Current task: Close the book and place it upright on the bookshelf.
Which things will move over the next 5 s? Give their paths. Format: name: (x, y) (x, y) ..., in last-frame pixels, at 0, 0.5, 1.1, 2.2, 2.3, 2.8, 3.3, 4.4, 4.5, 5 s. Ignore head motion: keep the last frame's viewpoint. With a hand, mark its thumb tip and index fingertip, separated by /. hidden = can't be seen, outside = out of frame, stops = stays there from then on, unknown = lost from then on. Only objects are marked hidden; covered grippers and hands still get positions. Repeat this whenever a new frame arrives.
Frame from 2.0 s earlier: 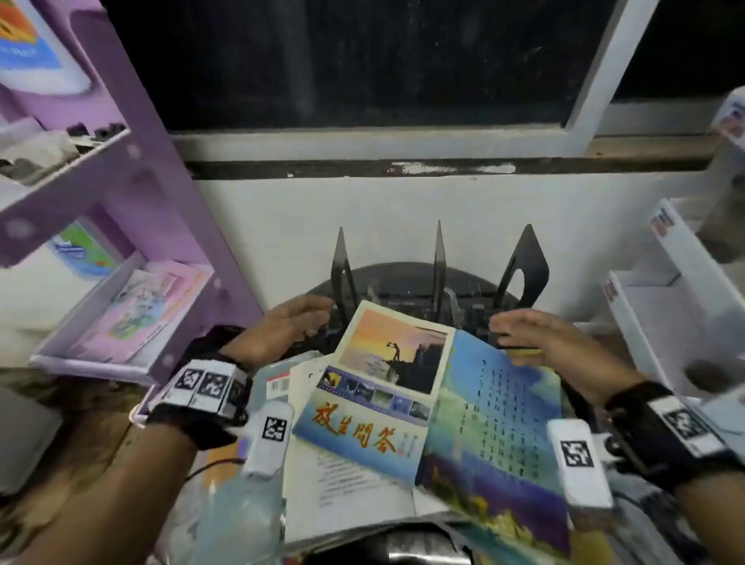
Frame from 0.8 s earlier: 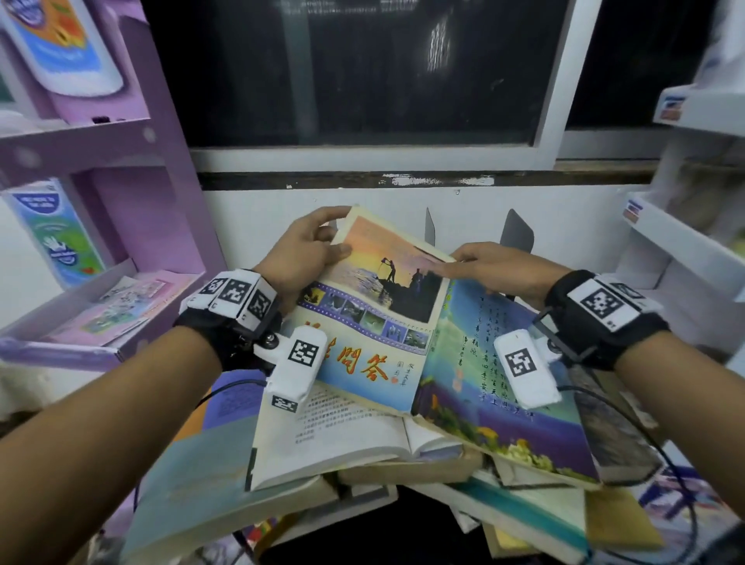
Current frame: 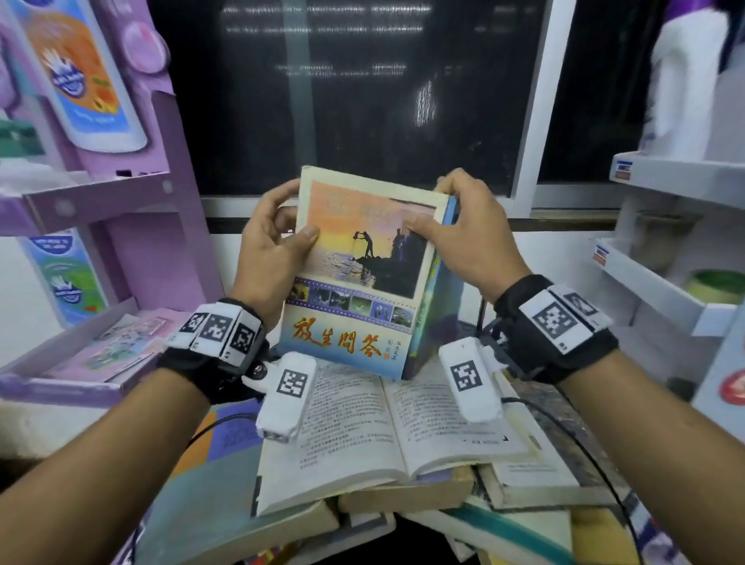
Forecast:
blue paperback with sunset cover: (365, 274) (362, 302) (363, 315) (352, 247) (349, 247) (330, 273) (313, 277) stops
left hand: (313, 231)/(304, 190) (322, 243)/(317, 219) (340, 239)/(335, 207) (323, 273)/(321, 262) (325, 275)/(325, 265) (326, 278)/(331, 265) (322, 276)/(328, 262) (320, 285)/(327, 267) stops
right hand: (405, 213)/(435, 207) (374, 215)/(387, 206) (361, 267)/(349, 210) (384, 212)/(380, 200) (380, 215)/(378, 202) (344, 249)/(344, 238) (325, 276)/(325, 247) (323, 302)/(321, 253) (323, 302)/(321, 254) (329, 304)/(335, 252)

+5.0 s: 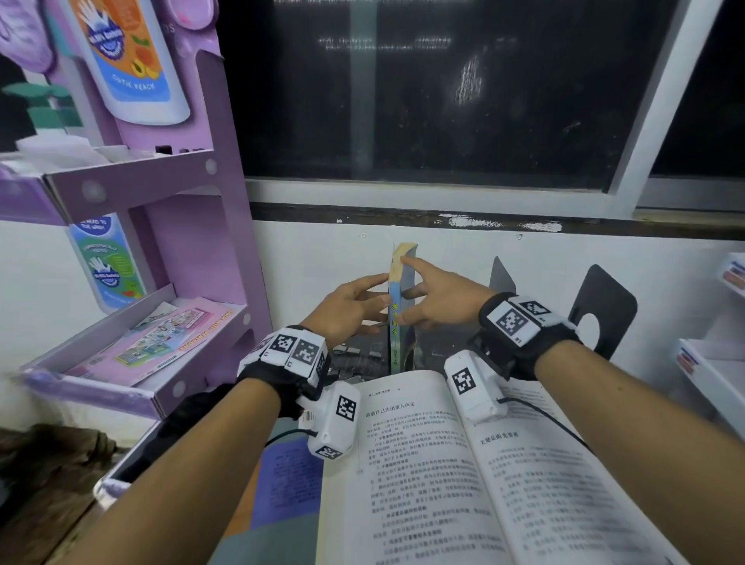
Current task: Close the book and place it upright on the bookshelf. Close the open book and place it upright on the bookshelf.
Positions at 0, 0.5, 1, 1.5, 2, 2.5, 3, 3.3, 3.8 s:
blue paperback with sunset cover: (398, 315) (512, 402) stops
pale yellow paperback: (475, 466) (475, 466) (456, 445) (457, 443) (457, 424) (471, 359) (458, 344) (447, 346) (432, 355)
left hand: (388, 297)/(393, 277) (389, 332)/(387, 316) (408, 406)/(401, 395) (418, 406)/(401, 371) (424, 373)/(421, 329) (463, 315)/(459, 255) (415, 290)/(396, 239) (382, 294)/(354, 244) (378, 281)/(363, 254)
right hand: (396, 322)/(402, 255) (457, 340)/(455, 310) (520, 402)/(516, 365) (528, 428)/(518, 380) (523, 415)/(511, 360) (558, 347)/(567, 294) (536, 293)/(556, 251) (510, 283)/(531, 243) (495, 267)/(507, 246)

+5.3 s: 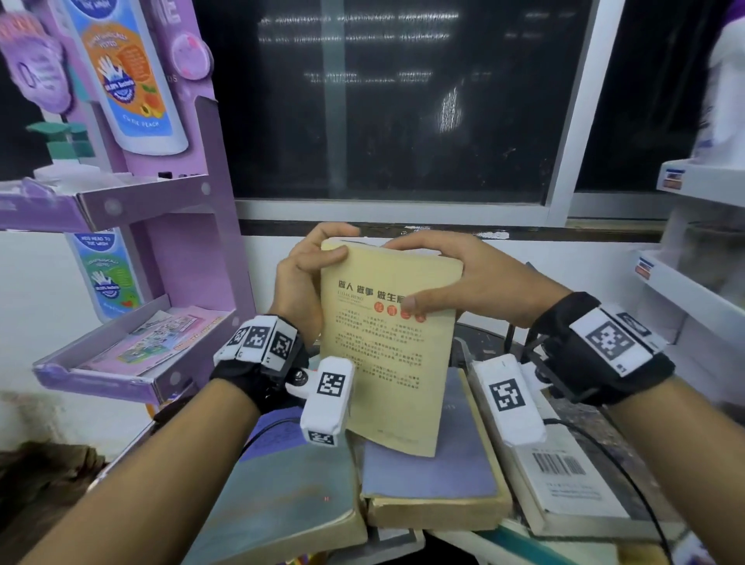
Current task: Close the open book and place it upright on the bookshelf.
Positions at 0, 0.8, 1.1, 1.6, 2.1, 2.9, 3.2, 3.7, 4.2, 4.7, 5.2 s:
blue paperback with sunset cover: (364, 307) (364, 307) (364, 307) (364, 307) (364, 307) (351, 293) (351, 294) (352, 299) stops
pale yellow paperback: (390, 344) (419, 335) (420, 333) (418, 301) (401, 284) (379, 309) (375, 308) stops
left hand: (348, 254)/(355, 237) (400, 246)/(413, 239) (404, 244)/(414, 241) (353, 260)/(353, 253) (374, 268)/(375, 259) (368, 305)/(366, 259) (369, 305)/(367, 259) (370, 302)/(367, 257) (369, 301)/(370, 259) (370, 302)/(371, 261) (365, 300)/(362, 264)
right hand: (400, 304)/(385, 251) (415, 262)/(415, 232) (423, 273)/(420, 251) (434, 247)/(431, 239) (408, 245)/(410, 217) (375, 278)/(377, 252) (373, 299)/(373, 255) (366, 305)/(373, 257) (370, 309)/(369, 260) (373, 321)/(368, 259) (373, 318)/(377, 265)

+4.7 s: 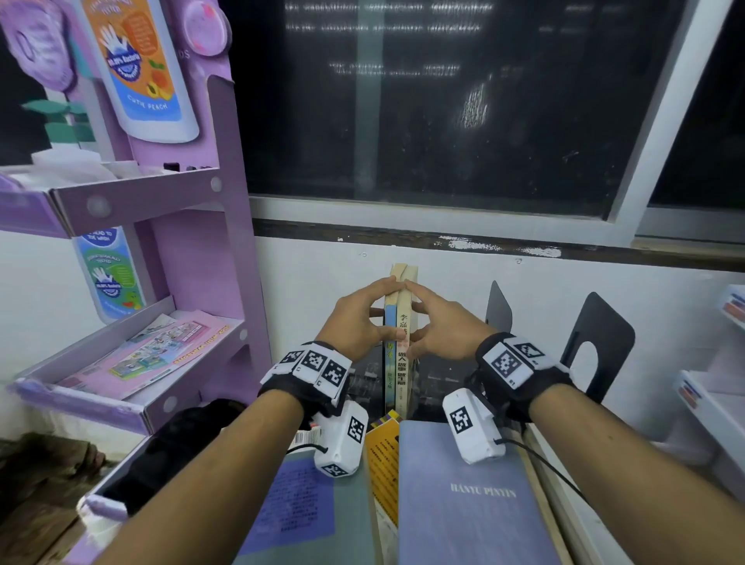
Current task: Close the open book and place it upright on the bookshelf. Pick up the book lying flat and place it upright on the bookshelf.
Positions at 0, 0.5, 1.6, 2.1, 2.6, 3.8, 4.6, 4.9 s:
thick grey-green and orange book: (305, 524) (305, 524) (305, 524) (302, 516) (303, 510) (287, 399) (335, 425) (318, 432)
left hand: (403, 335)/(406, 284) (398, 335)/(395, 287) (268, 438)/(251, 413) (260, 463)/(239, 425) (252, 454)/(240, 409) (238, 370)/(191, 308) (275, 339)/(297, 298) (296, 315)/(309, 276)
right hand: (405, 358)/(401, 279) (408, 359)/(413, 290) (290, 443)/(343, 402) (304, 470)/(341, 410) (312, 476)/(339, 403) (312, 371)/(325, 273) (358, 342)/(346, 300) (333, 347)/(334, 303)

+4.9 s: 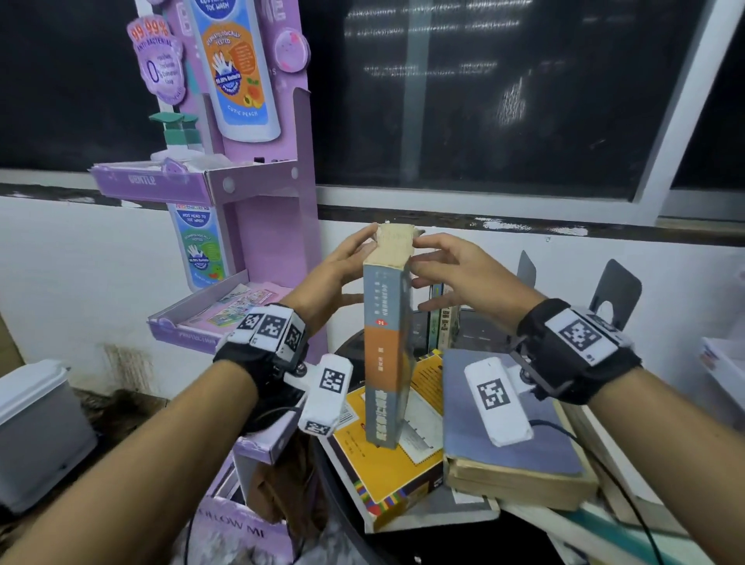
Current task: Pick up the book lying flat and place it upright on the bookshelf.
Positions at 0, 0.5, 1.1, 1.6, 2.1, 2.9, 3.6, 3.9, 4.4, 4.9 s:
thick grey-green and orange book: (388, 338) (423, 333) (407, 329) (393, 330) (424, 286) (542, 268) (498, 253) (483, 265) (470, 276) (468, 276)
left hand: (382, 245)/(387, 223) (408, 234)/(398, 213) (360, 236)/(372, 233) (356, 239)/(366, 234) (392, 176)/(395, 178) (431, 226)/(433, 219) (456, 256)/(458, 252) (457, 258)/(458, 254) (460, 263)/(456, 254) (462, 285)/(453, 253)
right hand: (407, 264)/(404, 241) (404, 276)/(412, 237) (423, 288)/(408, 242) (393, 284)/(394, 229) (432, 219)/(443, 176) (543, 196)/(562, 164) (503, 213)/(517, 191) (482, 230)/(495, 211) (457, 248)/(471, 236) (455, 260)/(466, 232)

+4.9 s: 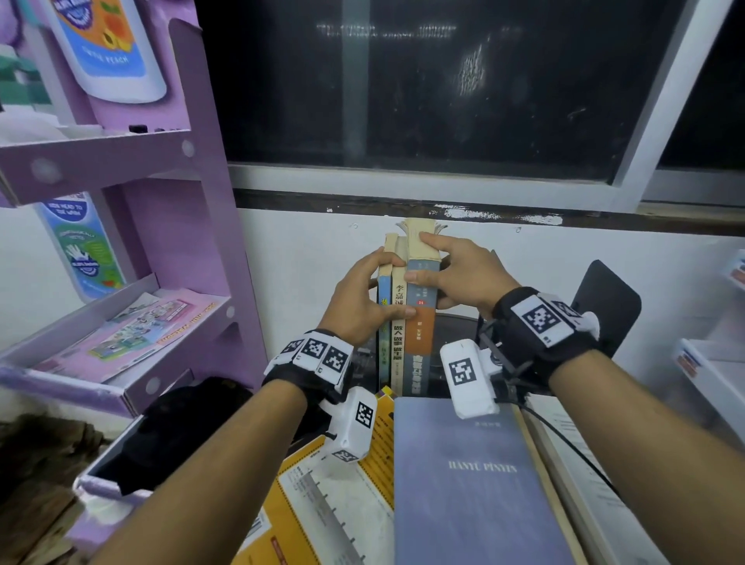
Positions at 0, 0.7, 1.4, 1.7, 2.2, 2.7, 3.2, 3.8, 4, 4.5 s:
thick grey-green and orange book: (420, 312) (416, 311) (421, 319) (434, 343) stops
thick lavender dictionary: (475, 483) (475, 483) (475, 483) (475, 483) (475, 483) (463, 472) (462, 480) (460, 449) (445, 410) (401, 401)
left hand: (416, 306)/(403, 264) (411, 310)/(398, 266) (408, 312)/(396, 262) (402, 330)/(374, 268) (423, 412)/(396, 378) (434, 447)/(397, 404) (436, 448)/(411, 415) (418, 425)/(397, 361) (406, 393)/(394, 306) (381, 443)/(378, 333)
right hand: (405, 275)/(420, 232) (402, 279)/(417, 236) (413, 289)/(430, 242) (429, 305)/(440, 274) (453, 398)/(479, 391) (485, 436)/(519, 425) (500, 491)/(544, 473) (506, 483)/(497, 374) (492, 434)/(497, 326) (442, 406)/(445, 305)

